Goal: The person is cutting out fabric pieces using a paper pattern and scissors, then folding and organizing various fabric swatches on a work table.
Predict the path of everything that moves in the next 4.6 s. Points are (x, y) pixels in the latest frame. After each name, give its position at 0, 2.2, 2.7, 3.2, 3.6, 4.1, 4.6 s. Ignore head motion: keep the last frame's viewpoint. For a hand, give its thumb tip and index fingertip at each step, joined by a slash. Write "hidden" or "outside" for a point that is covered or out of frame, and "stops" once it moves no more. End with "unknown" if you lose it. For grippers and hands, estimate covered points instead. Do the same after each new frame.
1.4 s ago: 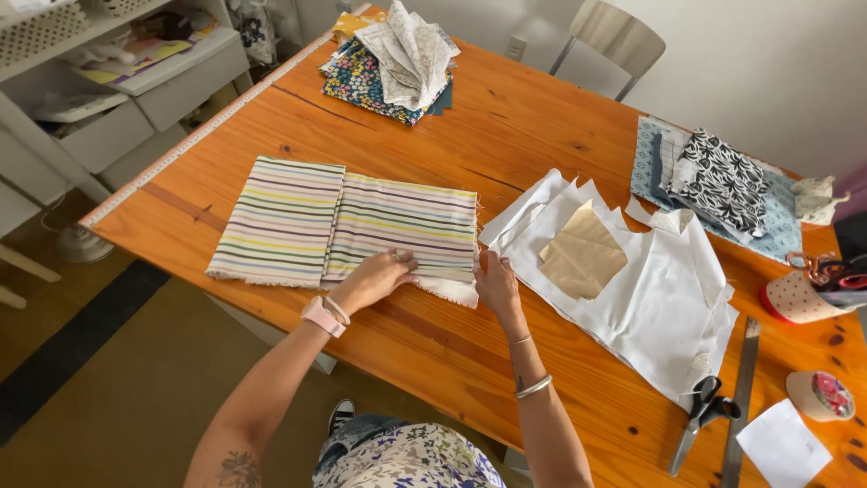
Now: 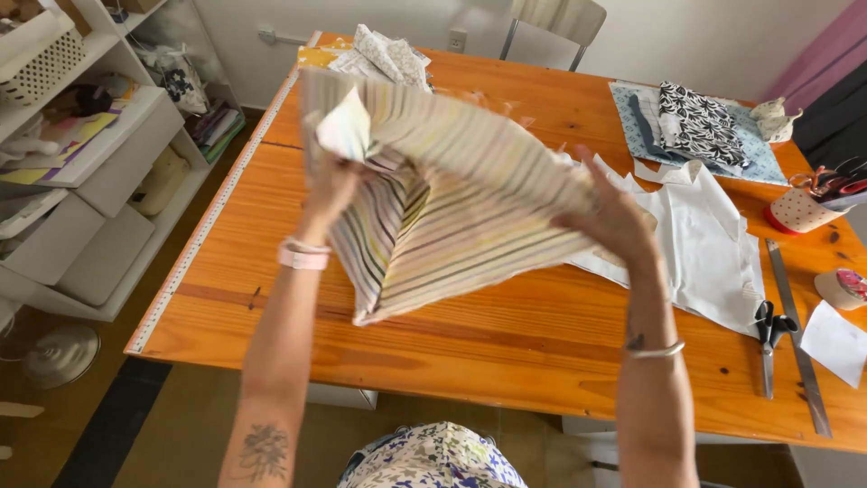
striped fabric: (440, 197) (442, 143) (476, 145) (456, 158) (430, 196) (441, 175) (464, 191)
left hand: (369, 150)/(369, 149) (349, 35)/(265, 27) outside outside (481, 246)/(491, 195) (454, 138)/(428, 144) (383, 246)/(379, 225)
right hand: (550, 217)/(571, 150) (820, 22)/outside unknown

